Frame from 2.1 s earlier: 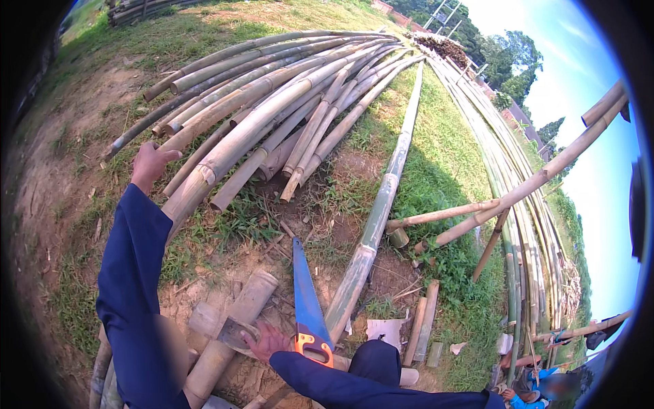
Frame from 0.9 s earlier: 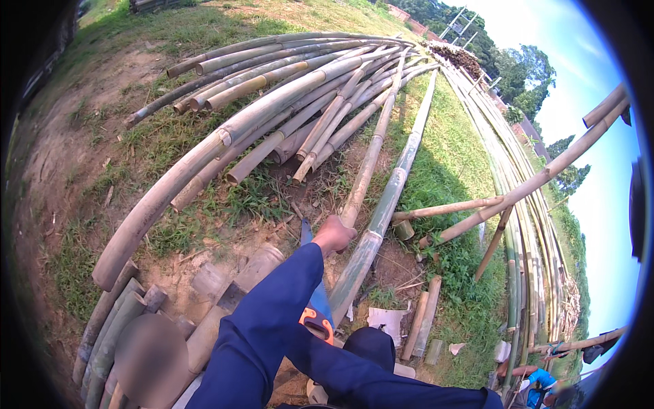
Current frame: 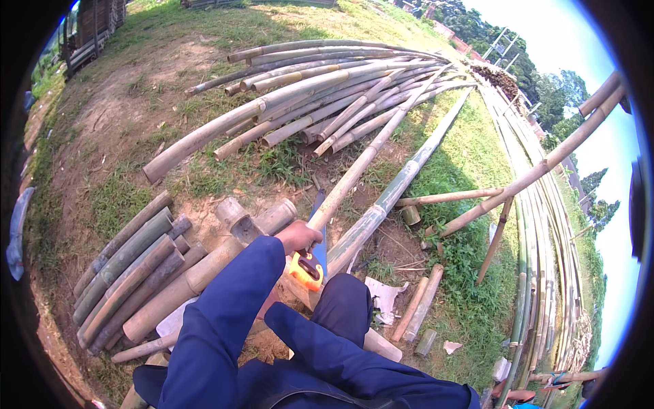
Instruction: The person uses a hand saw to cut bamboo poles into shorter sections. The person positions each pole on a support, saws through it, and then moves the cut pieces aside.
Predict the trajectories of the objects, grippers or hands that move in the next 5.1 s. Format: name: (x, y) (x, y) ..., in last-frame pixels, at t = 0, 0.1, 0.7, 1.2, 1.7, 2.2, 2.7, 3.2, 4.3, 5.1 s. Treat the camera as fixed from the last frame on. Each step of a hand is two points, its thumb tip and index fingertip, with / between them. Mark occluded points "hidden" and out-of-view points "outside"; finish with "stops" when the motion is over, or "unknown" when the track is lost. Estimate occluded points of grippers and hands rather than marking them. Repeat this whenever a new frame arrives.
long thin bamboo pole: (368, 155) (377, 151) (254, 195) (230, 221) (291, 178) (282, 176) (263, 188) (263, 188) (231, 228) (238, 219)
short thin bamboo measuring stick: (148, 349) (148, 349) (148, 349) (148, 349) (148, 349) (148, 349) (148, 349) (157, 371) (142, 356) (134, 338)
left hand: (321, 239)/(317, 244) (309, 250)/(305, 256) (138, 334)/(131, 318) (136, 331)/(125, 309) (190, 277)/(178, 269) (162, 302)/(152, 292) (122, 318)/(116, 304) (155, 383)/(148, 377) (153, 327)/(140, 310) (144, 331)/(131, 315)
right hand: (239, 301)/(242, 278) (271, 293)/(275, 279) (362, 265)/(367, 259) (360, 253)/(361, 253) (330, 296)/(338, 272) (357, 285)/(361, 279) (284, 262)/(292, 250) (240, 317)/(233, 301) (235, 259)/(224, 240) (204, 258)/(193, 245)

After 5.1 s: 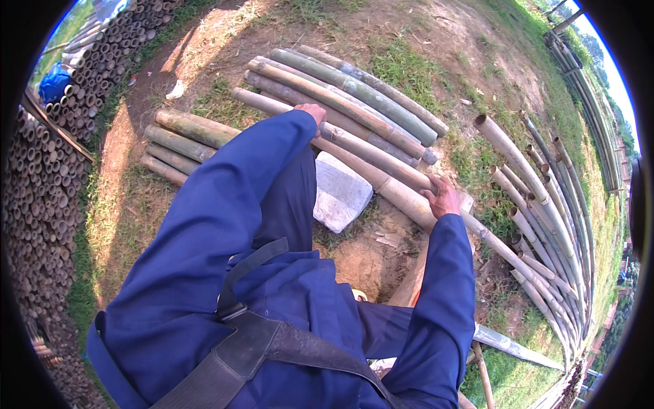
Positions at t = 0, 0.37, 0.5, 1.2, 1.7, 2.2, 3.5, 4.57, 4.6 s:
hand saw with orange handle: (444, 287) (444, 287) (444, 287) (444, 287) (449, 284) (460, 301) (442, 250) (424, 261) (425, 259)
long thin bamboo pole: (465, 218) (463, 217) (462, 216) (457, 213) (447, 213) (464, 222) (459, 221) (451, 226) (453, 228)
short thin bamboo measuring stick: (363, 149) (360, 147) (364, 150) (351, 141) (344, 140) (356, 143) (351, 140) hidden hidden
left hand: (314, 138)/(322, 120) (314, 139)/(323, 123) (312, 138)/(321, 123) (384, 181)/(391, 163) (396, 184)/(398, 181) (387, 176)/(388, 172) (385, 178)/(389, 170) (374, 186)/(378, 179) (374, 186)/(379, 179)
right hand: (421, 193)/(427, 178) (420, 192)/(426, 178) (418, 192)/(423, 179) (437, 253)/(456, 249) (422, 286)/(435, 288) (446, 310)/(449, 312) (414, 291)/(416, 289) (394, 308)/(400, 301) (399, 304)/(405, 297)

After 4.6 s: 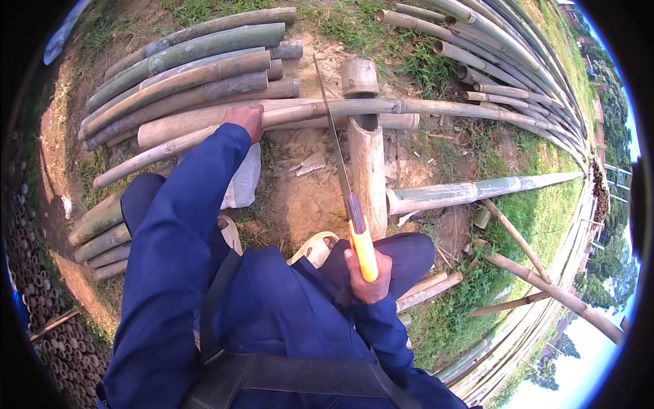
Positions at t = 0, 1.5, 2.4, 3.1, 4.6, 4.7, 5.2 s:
hand saw with orange handle: (345, 179) (341, 179) (341, 158) (338, 139) (335, 129) stops
left hand: (252, 129)/(254, 117) (256, 127)/(255, 112) (257, 125)/(256, 111) (259, 124)/(259, 108) (259, 123)/(260, 106) (258, 123)/(260, 101) (271, 132)/(268, 100)
right hand: (350, 247)/(353, 234) (343, 246)/(344, 236) (343, 226)/(346, 225) (340, 211)/(342, 216) (331, 197)/(335, 202) (329, 190)/(333, 194) (332, 186)/(337, 189)

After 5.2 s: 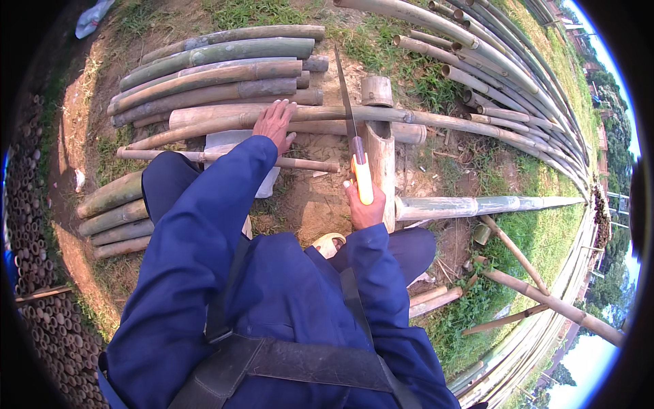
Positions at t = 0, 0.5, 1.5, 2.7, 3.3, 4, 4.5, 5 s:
hand saw with orange handle: (353, 128) (369, 112) (369, 105) (370, 143) (364, 130) (365, 135) (367, 128) (366, 117)
long thin bamboo pole: (383, 115) (399, 94) (389, 86) (393, 81) (389, 79) (389, 80) stops
left hand: (293, 135)/(293, 104) (299, 104)/(295, 83) (291, 88)/(291, 76) stops
right hand: (346, 184)/(350, 188) (364, 170)/(368, 162) (370, 162)/(371, 163) (374, 211)/(375, 212) (366, 193)/(368, 194) (366, 196)/(368, 193) (369, 190)/(371, 186) (370, 177)/(369, 180)

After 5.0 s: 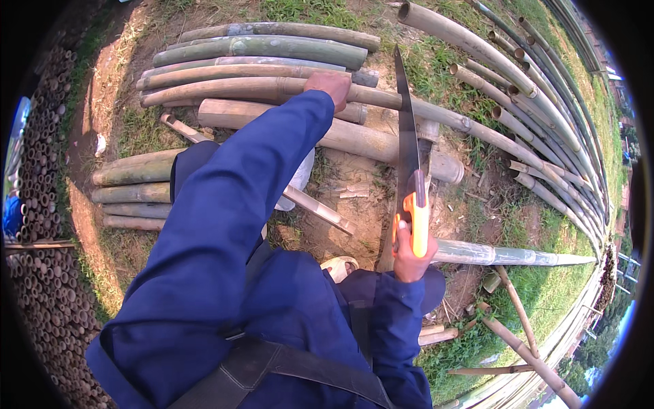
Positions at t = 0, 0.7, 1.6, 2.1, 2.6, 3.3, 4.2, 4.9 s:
hand saw with orange handle: (410, 153) (408, 134) (411, 132) (402, 155) (397, 209) (404, 153) (408, 137) (408, 123)
long thin bamboo pole: (434, 112) (448, 116) (457, 121) (447, 117) (451, 122) (453, 128) (451, 124) (450, 122)
right hand: (400, 219)/(398, 221) (395, 200)/(396, 204) (395, 193)/(396, 198) (392, 217)/(396, 215) (380, 273)/(383, 269) (386, 221)/(390, 216) (393, 196)/(395, 199) (396, 180)/(396, 187)

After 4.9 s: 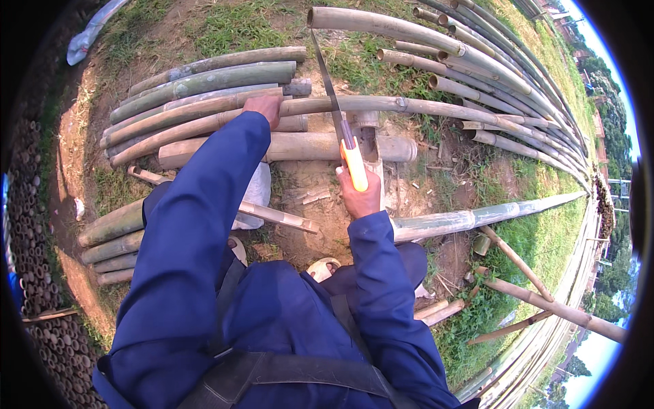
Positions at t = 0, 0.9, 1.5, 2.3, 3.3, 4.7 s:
hand saw with orange handle: (339, 118) (339, 125) (338, 125) (335, 127) (343, 166) (391, 203)
long thin bamboo pole: (375, 103) (380, 104) (376, 99) (377, 102) (449, 108) (449, 108)
short tan bamboo section: hidden hidden hidden hidden (110, 222) (167, 308)
left hand: (274, 116)/(276, 103) (276, 116)/(282, 106) (273, 110)/(278, 105) (277, 119)/(281, 109) (143, 215)/(144, 204) (157, 190)/(154, 187)
right hand: (342, 173)/(346, 179) (343, 184)/(347, 191) (340, 184)/(343, 190) (338, 181)/(342, 187) (357, 236)/(358, 229) (381, 279)/(383, 280)

